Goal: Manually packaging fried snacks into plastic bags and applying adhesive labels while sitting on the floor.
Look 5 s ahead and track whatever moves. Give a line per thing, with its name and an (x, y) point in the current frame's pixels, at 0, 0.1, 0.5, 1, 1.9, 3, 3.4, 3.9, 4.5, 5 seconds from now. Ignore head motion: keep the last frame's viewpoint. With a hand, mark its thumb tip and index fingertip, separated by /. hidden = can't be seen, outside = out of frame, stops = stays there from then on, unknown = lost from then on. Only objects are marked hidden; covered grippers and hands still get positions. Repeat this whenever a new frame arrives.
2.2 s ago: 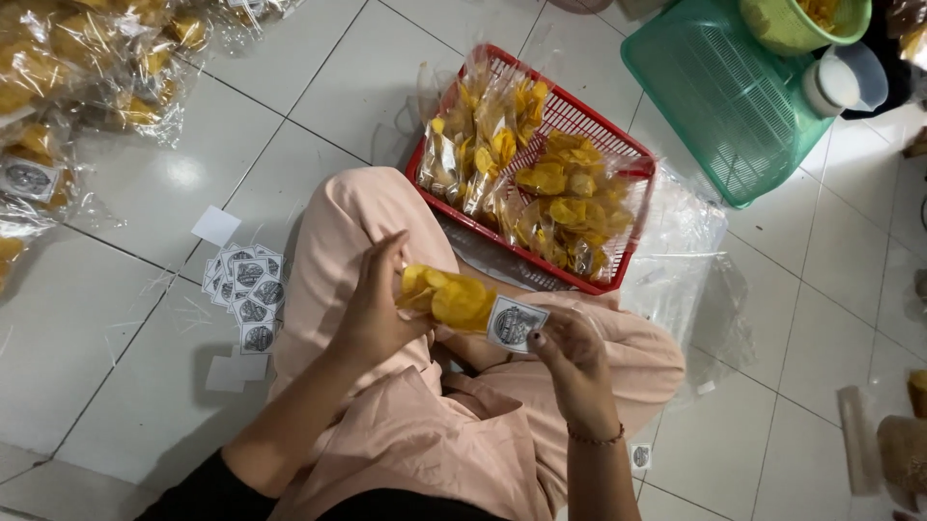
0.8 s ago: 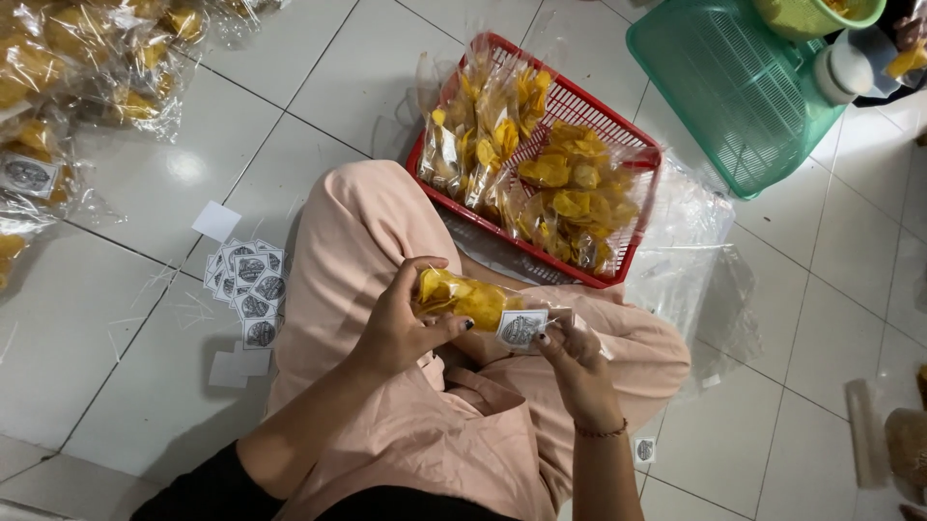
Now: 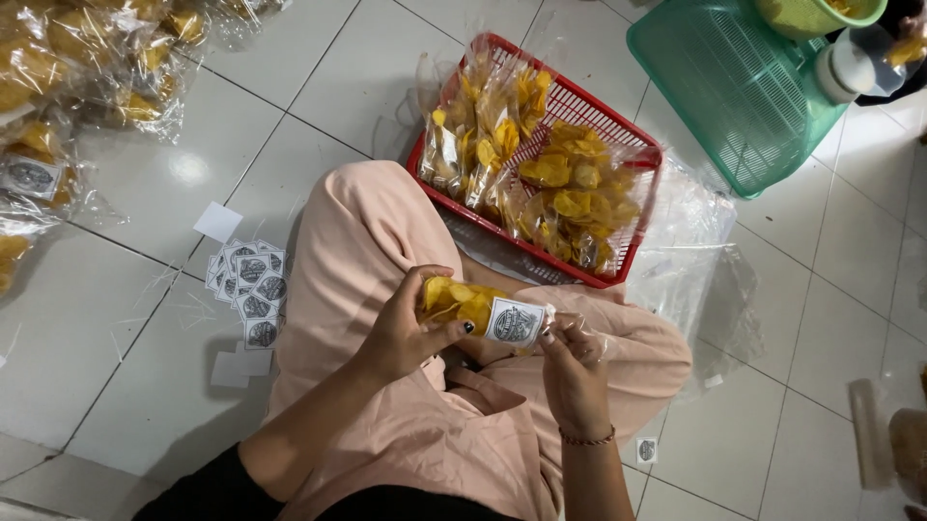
clear bag of yellow chips: (488, 311) (489, 311) (490, 314) (492, 314) (490, 314) (477, 324) (486, 354) (505, 345) (567, 160) (533, 136)
white label with black logo: (516, 323) (513, 323) (504, 327) (502, 327) (496, 320) (468, 313) (485, 347) hidden hidden hidden
left hand: (463, 331)/(452, 275) (462, 332)/(451, 275) (464, 335)/(456, 278) (469, 334)/(460, 277) (451, 311)/(457, 278) (436, 299)/(452, 280) (463, 332)/(480, 325) (505, 336)/(522, 317) (547, 142)/(551, 144) (520, 151)/(524, 141)
right hand: (545, 337)/(546, 322) (542, 343)/(543, 323) (533, 342)/(535, 327) (531, 350)/(540, 334) (527, 343)/(539, 333) (548, 350)/(581, 300) (530, 354)/(527, 347) (537, 335)/(525, 334) (680, 324)/(677, 314) (662, 310)/(663, 307)

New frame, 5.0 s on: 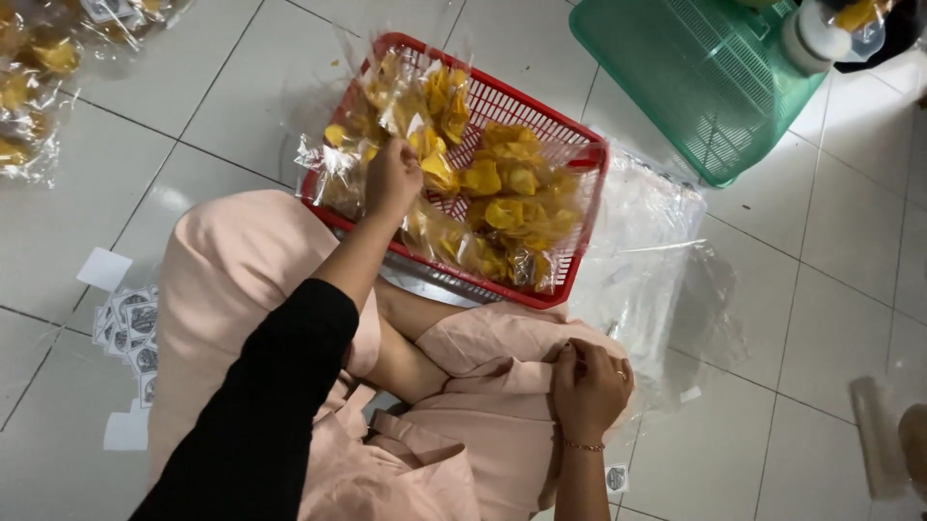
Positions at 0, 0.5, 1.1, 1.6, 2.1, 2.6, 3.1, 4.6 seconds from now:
clear bag of yellow chips: hidden hidden (525, 223) (546, 210) (437, 383) (364, 394) (333, 406) (333, 455)
left hand: (411, 170)/(413, 159) (402, 161)/(407, 136) (505, 251)/(537, 239) (556, 195)/(564, 187) (425, 384)/(431, 370) (369, 436)/(364, 335) (338, 442)/(362, 387) outside/(304, 492)
right hand: (569, 349)/(571, 344) (564, 344)/(567, 341) (558, 346)/(562, 342) (560, 343)/(563, 340) (475, 389)/(498, 340) (348, 429)/(378, 357) (398, 429)/(406, 372) (384, 453)/(390, 405)

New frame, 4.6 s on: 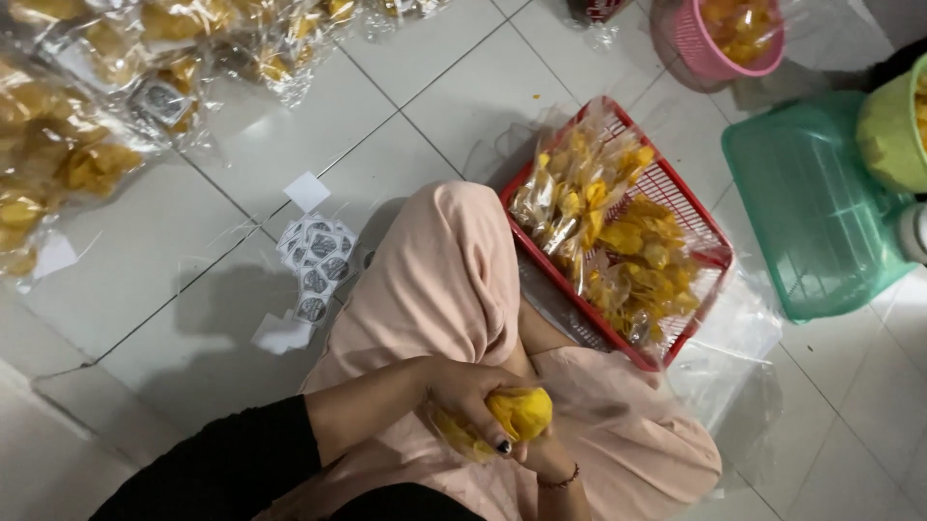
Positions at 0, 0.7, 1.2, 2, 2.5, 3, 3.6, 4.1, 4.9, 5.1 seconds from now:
clear bag of yellow chips: (504, 417) (545, 371) (553, 363) (561, 384) (574, 385) (565, 352) (571, 364) (589, 370) (582, 399) (579, 395)
white label with black logo: hidden hidden hidden (477, 291) hidden hidden (796, 417) (734, 423) (703, 463) (709, 454)
left hand: (497, 448)/(544, 431) (481, 312)/(494, 273) (339, 286)/(330, 263) (465, 280)/(478, 265) (532, 363)/(554, 337) (542, 399)/(540, 328) (534, 382)/(560, 323) (535, 372)/(564, 317) (519, 390)/(565, 337) (519, 392)/(565, 339)
right hand: (505, 436)/(516, 398) (521, 394)/(529, 370) (527, 391)/(539, 363) (543, 412)/(556, 380) (548, 410)/(556, 386) (578, 409)/(559, 361) (819, 452)/(854, 446) (729, 445)/(759, 444) (709, 507)/(710, 506) (724, 478)/(740, 458)

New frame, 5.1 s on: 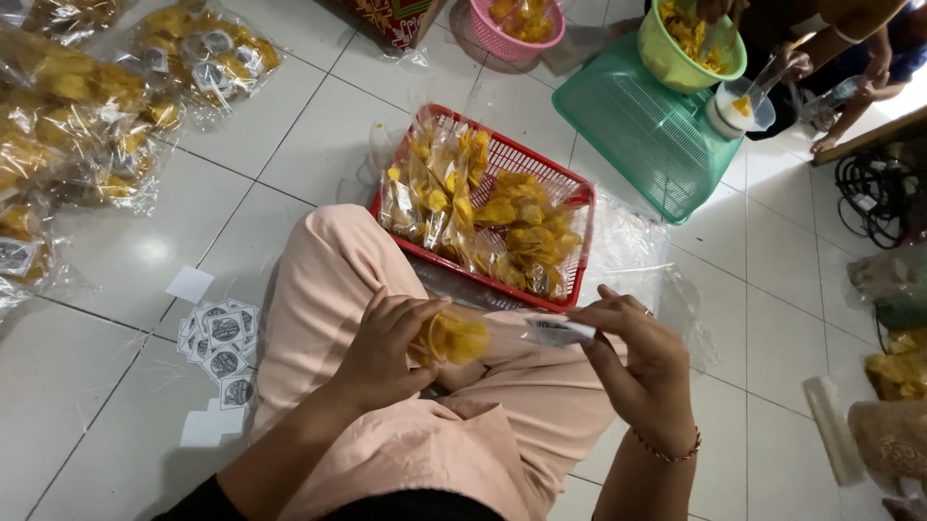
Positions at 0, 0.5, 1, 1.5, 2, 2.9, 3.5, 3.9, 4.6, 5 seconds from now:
clear bag of yellow chips: (466, 337) (467, 340) (469, 343) (460, 329) (458, 313) (448, 305) (456, 310) (456, 314) (459, 320) (464, 327)
white label with black logo: (559, 330) (572, 350) (591, 343) (510, 353) (511, 326) (486, 322) (500, 323) (487, 327) (485, 328) (485, 334)
left hand: (435, 365)/(448, 301) (435, 369)/(449, 303) (439, 371)/(451, 308) (428, 356)/(440, 291) (419, 332)/(429, 275) (413, 320)/(404, 274) (441, 335)/(425, 284) (444, 336)/(429, 288) (427, 312)/(434, 296) (432, 326)/(437, 301)
right hand: (579, 343)/(575, 320) (607, 355)/(594, 340) (622, 349)/(605, 331) (562, 365)/(532, 365) (510, 340)/(503, 320) (519, 334)/(512, 316) (513, 332)/(530, 320) (513, 338)/(515, 327) (506, 347)/(514, 326) (510, 355)/(520, 338)

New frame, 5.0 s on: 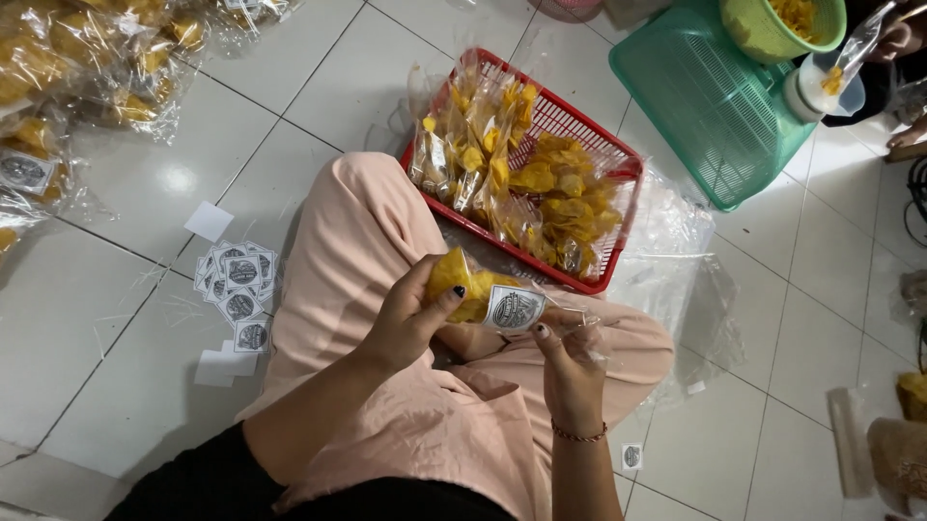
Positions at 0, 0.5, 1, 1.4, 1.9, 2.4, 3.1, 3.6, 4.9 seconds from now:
clear bag of yellow chips: (492, 298) (493, 301) (495, 299) (498, 299) (492, 289) (445, 250) (501, 306) (604, 226) (505, 150)
white label with black logo: (514, 308) (508, 313) (506, 308) (504, 307) (479, 285) (423, 246) (498, 309) (593, 225) hidden
left hand: (460, 295)/(467, 268) (458, 299)/(467, 267) (458, 298)/(466, 270) (460, 301)/(468, 273) (432, 269)/(445, 244) (386, 232)/(406, 212) (450, 306)/(461, 283) (390, 231)/(394, 212) (401, 217)/(405, 206)
right hand: (537, 332)/(550, 316) (528, 340)/(545, 322) (527, 342)/(553, 318) (533, 336)/(559, 309) (546, 332)/(551, 310) (592, 330)/(593, 313) (514, 329)/(509, 311) (600, 242)/(600, 231) (512, 161)/(516, 146)

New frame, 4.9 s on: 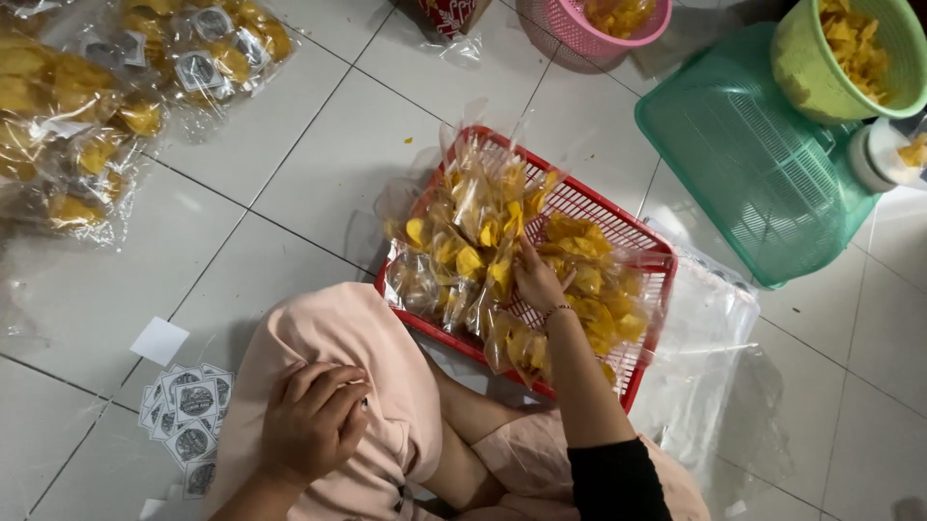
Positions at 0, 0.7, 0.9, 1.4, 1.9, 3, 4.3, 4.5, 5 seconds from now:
clear bag of yellow chips: hidden (637, 284) (637, 284) (637, 301) (631, 301) outside (458, 487) stops
left hand: (361, 404)/(366, 387) (369, 408)/(373, 391) (369, 411)/(373, 395) (373, 411)/(374, 394) (371, 418)/(375, 402) outside/(507, 491) (177, 395)/(170, 377) (193, 416)/(172, 396) (200, 419)/(178, 401)
right hand: (515, 261)/(520, 239) (623, 303)/(677, 282) (632, 306)/(680, 286) (629, 302)/(640, 289) (618, 311)/(622, 300) outside outside outside outside

